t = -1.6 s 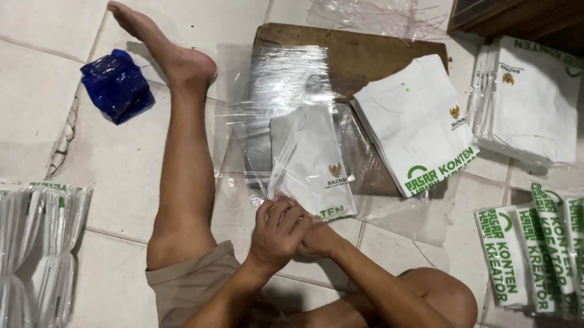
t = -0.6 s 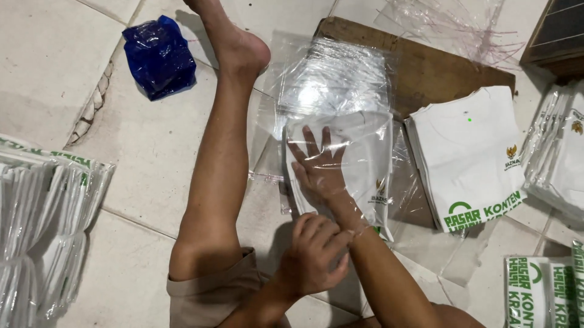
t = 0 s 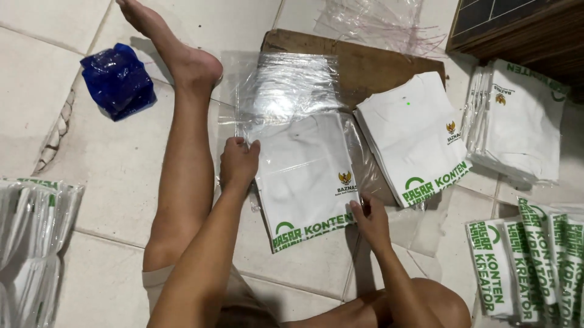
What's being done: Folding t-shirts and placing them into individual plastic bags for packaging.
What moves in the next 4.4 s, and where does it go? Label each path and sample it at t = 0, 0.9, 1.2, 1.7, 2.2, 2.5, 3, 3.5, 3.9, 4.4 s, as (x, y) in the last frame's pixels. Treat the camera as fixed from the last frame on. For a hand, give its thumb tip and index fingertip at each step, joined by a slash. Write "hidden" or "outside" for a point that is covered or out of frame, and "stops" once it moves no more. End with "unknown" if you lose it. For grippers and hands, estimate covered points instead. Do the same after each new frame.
white printed t-shirt: (306, 180) (295, 187) (291, 186) (292, 186) (291, 184) (295, 186) (322, 139) (335, 203) (294, 190) (295, 212)
clear plastic bag: (304, 175) (293, 180) (290, 180) (291, 180) (289, 180) (295, 182) (321, 141) (334, 205) (295, 184) (295, 205)
left hand: (257, 141)/(243, 140) (250, 149)/(233, 146) (249, 150)/(228, 140) (251, 194)/(245, 193) (243, 220)/(249, 221) (255, 219)/(259, 225) (229, 125)/(229, 139) (229, 166)/(238, 182) (253, 212)/(238, 199) (252, 187)/(241, 185)
right hand: (352, 202)/(362, 196) (344, 209)/(346, 208) (340, 210)/(343, 212) (341, 208)/(344, 211) (350, 205)/(346, 210) (352, 204)/(353, 213) (407, 135)/(405, 146) (458, 189)/(454, 205) (347, 212)/(353, 207) (344, 205)/(349, 206)

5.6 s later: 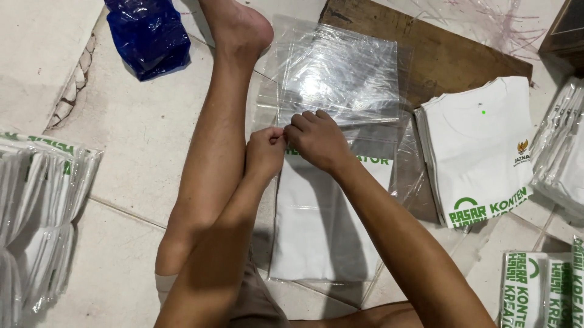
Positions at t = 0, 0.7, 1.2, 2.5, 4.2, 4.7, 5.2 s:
white printed t-shirt: (328, 215) (328, 217) (326, 216) (326, 212) hidden outside outside
clear plastic bag: (330, 205) (329, 208) (327, 206) (326, 209) hidden outside outside
left hand: (285, 138)/(291, 135) (281, 139)/(289, 137) (294, 145)/(294, 141) (286, 144)/(294, 136) (274, 195)/(270, 158) (285, 205)/(283, 173) (392, 222)/(396, 197)
right hand: (289, 137)/(294, 134) outside/(578, 236) (441, 201)/(442, 186) (394, 157)/(391, 148) unknown

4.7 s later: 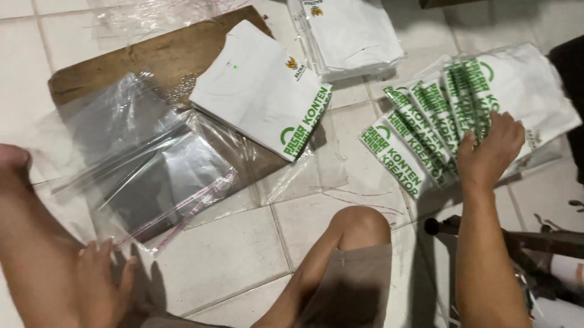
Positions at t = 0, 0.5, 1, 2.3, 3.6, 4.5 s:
white printed t-shirt: (520, 100) (475, 110) (475, 110) hidden hidden hidden
clear plastic bag: (520, 100) (475, 110) (475, 110) hidden hidden hidden
white printed t-shirt: (263, 89) (261, 87) (263, 90) (268, 138) (250, 266) (243, 268)
clear plastic bag: (164, 187) (164, 187) (164, 187) (178, 183) (171, 187) (169, 184)
left hand: (133, 262)/(111, 240) (210, 205)/(201, 184) (208, 99)/(209, 98) (148, 172)/(143, 169) (142, 224)/(146, 211) (135, 229)/(142, 214)
right hand: (461, 137)/(478, 116) (290, 149)/(286, 143) (299, 146)/(294, 143) (245, 124)/(247, 112) (232, 244)/(238, 227) (224, 249)/(231, 228)

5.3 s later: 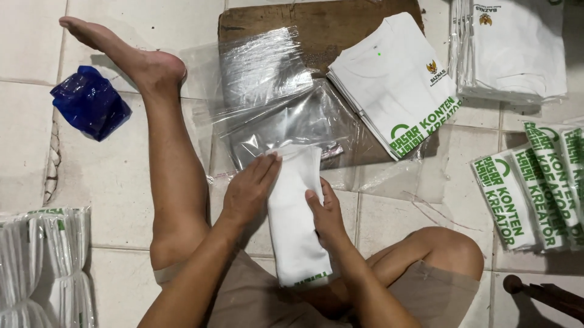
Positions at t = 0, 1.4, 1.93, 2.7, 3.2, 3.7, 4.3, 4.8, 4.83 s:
white printed t-shirt: (297, 216) (301, 195) (296, 184) (312, 150) (317, 147) (317, 146) (294, 155) (289, 151) (289, 152)
clear plastic bag: (278, 141) (286, 164) (284, 169) (290, 161) (295, 161) (297, 154) (282, 156) (278, 149) (277, 150)
left hand: (267, 180)/(281, 161) (290, 208)/(280, 196) (297, 205)/(284, 200) (260, 189)/(271, 187) (271, 192)/(264, 182) (322, 202)/(322, 205) (295, 212)/(301, 213) (296, 206)/(302, 207) (296, 205)/(301, 207)
right hand: (306, 191)/(307, 177) (304, 199)/(314, 179) (314, 190)/(312, 183) (351, 177)/(350, 185) (362, 179)/(364, 187) (345, 182)/(353, 188) (284, 233)/(271, 209) (248, 152)/(247, 127) (245, 152)/(242, 129)

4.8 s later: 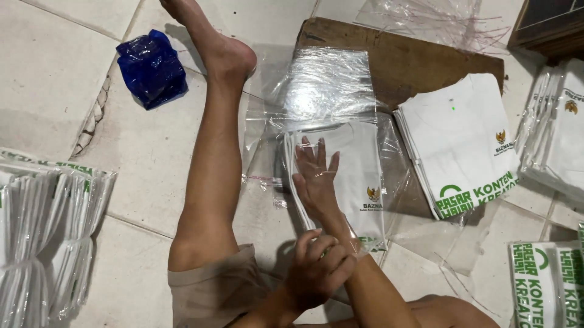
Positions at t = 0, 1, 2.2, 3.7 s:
white printed t-shirt: (339, 186) (328, 187) (335, 193) (329, 194)
left hand: (345, 255)/(349, 257) (277, 166)/(272, 164) (287, 151)/(278, 151) (279, 227)/(283, 231)
right hand: (295, 172)/(296, 146) (374, 246)/(382, 238) (382, 240)/(385, 235) (389, 226)/(389, 236)

